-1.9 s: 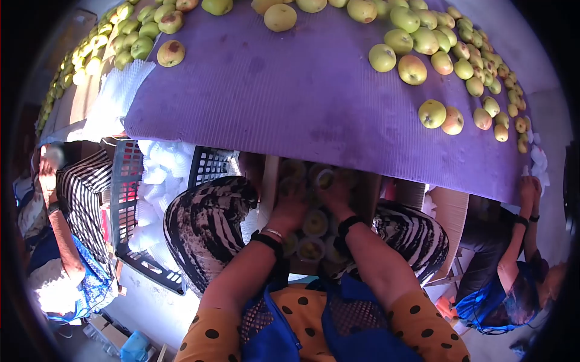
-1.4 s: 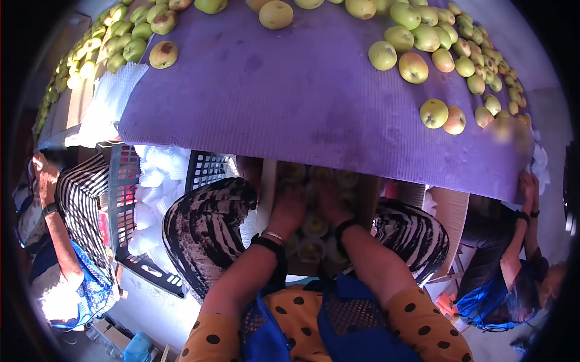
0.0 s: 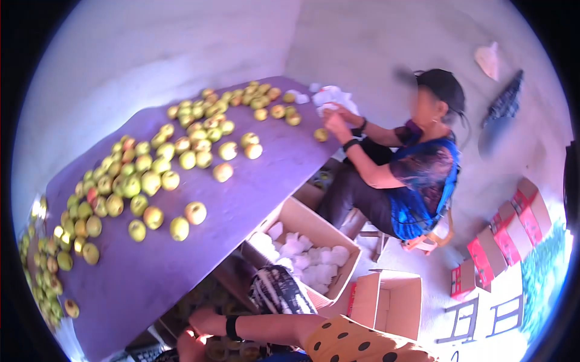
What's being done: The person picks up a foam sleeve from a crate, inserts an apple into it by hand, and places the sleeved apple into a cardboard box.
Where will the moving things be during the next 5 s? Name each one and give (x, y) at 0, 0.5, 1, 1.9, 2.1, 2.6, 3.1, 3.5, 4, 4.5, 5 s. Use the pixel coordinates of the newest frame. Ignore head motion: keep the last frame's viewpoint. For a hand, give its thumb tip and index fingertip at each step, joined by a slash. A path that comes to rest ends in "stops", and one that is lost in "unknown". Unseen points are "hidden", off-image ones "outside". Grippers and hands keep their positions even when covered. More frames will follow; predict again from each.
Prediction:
white foam net sleeve: hidden hidden hidden hidden hidden outside outside outside (210, 336) (207, 333) (202, 337)

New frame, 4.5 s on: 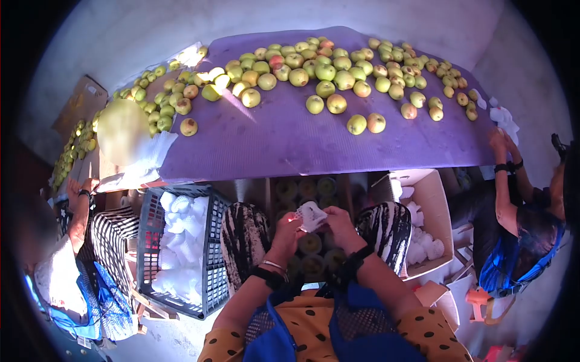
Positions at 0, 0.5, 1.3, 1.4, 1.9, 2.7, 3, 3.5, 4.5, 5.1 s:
white foam net sleeve: (311, 216) (312, 213) (312, 210) (311, 210) (299, 221) (294, 227) (292, 224) hidden hidden hidden
left hand: (302, 220)/(306, 216) (291, 212)/(302, 208) (306, 225)/(305, 209) (311, 227)/(306, 206) (295, 214)/(300, 209) (291, 210)/(292, 210) (297, 215)/(296, 211) (311, 214)/(309, 206) (324, 227)/(322, 214) (322, 231)/(321, 221)
right hand: (323, 218)/(320, 213) (326, 208)/(316, 201) (323, 213)/(318, 205) (328, 211)/(325, 201) (318, 211)/(323, 201) (301, 240)/(297, 230) (301, 238)/(293, 237) (288, 235)/(287, 230) (283, 226)/(283, 221) (296, 233)/(296, 226)

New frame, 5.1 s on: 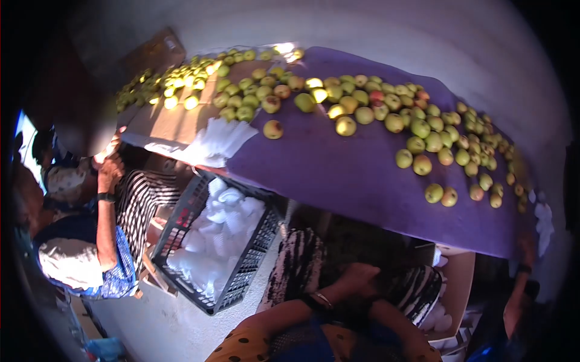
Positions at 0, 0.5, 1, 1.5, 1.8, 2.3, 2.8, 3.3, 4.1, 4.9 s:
white foam net sleeve: hidden (355, 270) (353, 273) (357, 265) (359, 267) (363, 266) (362, 260) (357, 256) (353, 262) (345, 257)
green apple: (420, 129) (420, 129) (420, 129) (420, 129) (420, 129) (420, 129) (420, 129) (419, 122) (392, 254) (366, 269)
left hand: (372, 281)/(375, 272) (363, 261)/(370, 260) (356, 270)/(357, 266) (344, 257)/(347, 258) (348, 258)/(351, 260) (352, 257)/(354, 258) (352, 255)/(354, 253) (349, 252)/(349, 251) (349, 256)/(349, 256) (345, 257)/(342, 258)
right hand: (344, 273)/(345, 265) (345, 272)/(348, 264) (349, 278)/(352, 275) (365, 273)/(376, 260) (424, 250)/(427, 242) (454, 190)/(460, 179) (419, 135)/(431, 127) (412, 124)/(422, 122) (396, 266)/(392, 242) (377, 273)/(364, 264)

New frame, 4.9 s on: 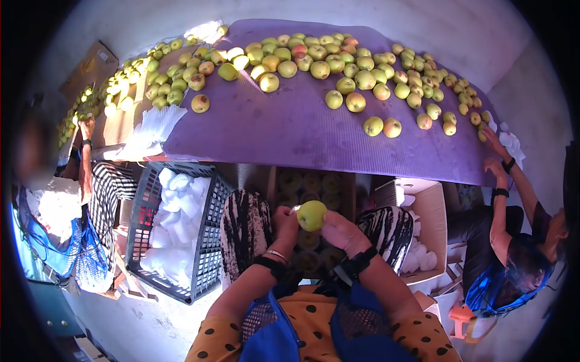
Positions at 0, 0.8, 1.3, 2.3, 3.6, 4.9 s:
white foam net sleeve: (295, 211) (304, 212) (308, 212) (308, 216) (307, 218) (323, 211)
left hand: (296, 211)/(292, 213) (299, 207)/(299, 208) (312, 218)/(304, 207) (310, 214)/(303, 204) (306, 211)/(305, 208) (314, 216)/(311, 197)
right hand: (325, 217)/(309, 210) (313, 223)/(316, 203) (315, 226)/(317, 203) (323, 212)/(321, 207) (318, 218)/(317, 209) (341, 200)/(338, 203)

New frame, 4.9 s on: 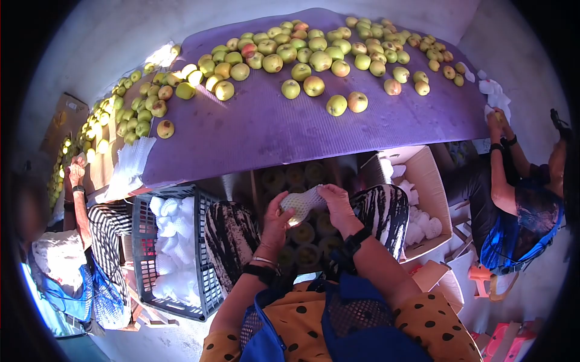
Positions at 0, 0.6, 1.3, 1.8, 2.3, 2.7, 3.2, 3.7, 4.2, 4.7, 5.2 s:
white foam net sleeve: (302, 204) (296, 211) (281, 199) (291, 209) (294, 206) (294, 208) (289, 215) (283, 221) (310, 190) (317, 197) (319, 207)
green apple: (295, 207) (295, 214) (281, 199) (293, 208) (293, 205) (291, 207) (289, 214) (285, 220) (311, 190) (317, 197) (320, 207)
left hand: (294, 211)/(287, 193) (294, 209)/(291, 199) (266, 202)/(277, 191) (279, 206)/(283, 195) (273, 200)/(290, 193) (270, 202)/(288, 195) (270, 203)/(288, 201) (269, 203)/(286, 207) (251, 204)/(268, 209) (249, 203)/(260, 204) (280, 207)/(283, 207)
right hand: (318, 188)/(317, 192) (305, 202)/(303, 194) (291, 221)/(295, 215) (303, 201)/(301, 189) (305, 199)/(304, 201) (308, 191)/(300, 195) (304, 202)/(304, 197) (292, 236)/(280, 203) (305, 193)/(309, 178) (317, 199)/(315, 186) (320, 210)/(315, 199)

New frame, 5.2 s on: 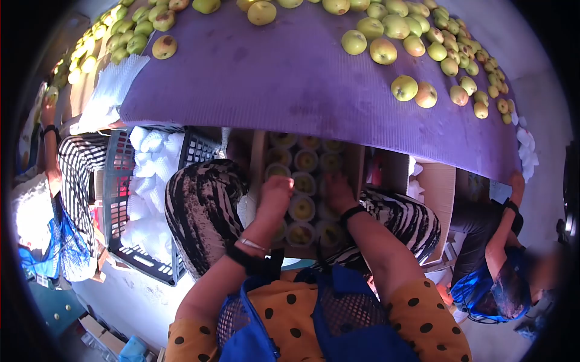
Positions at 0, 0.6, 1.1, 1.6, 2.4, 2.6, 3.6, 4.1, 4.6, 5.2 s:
left hand: (292, 185)/(294, 184) (326, 227)/(332, 218) (324, 233)/(324, 230) (324, 232)/(326, 228) (323, 233)/(324, 227) (326, 233)/(326, 228) (143, 175)/(148, 174) (164, 160)/(165, 161) (146, 173)/(149, 174) (168, 164)/(169, 166)
right hand: (330, 191)/(328, 177) (327, 189)/(327, 173) (329, 191)/(329, 171) (329, 192)/(325, 179) (325, 190)/(328, 171) (326, 171)/(330, 163) (337, 196)/(333, 195) (327, 190)/(323, 191) (328, 198)/(325, 199) (320, 199)/(320, 201)

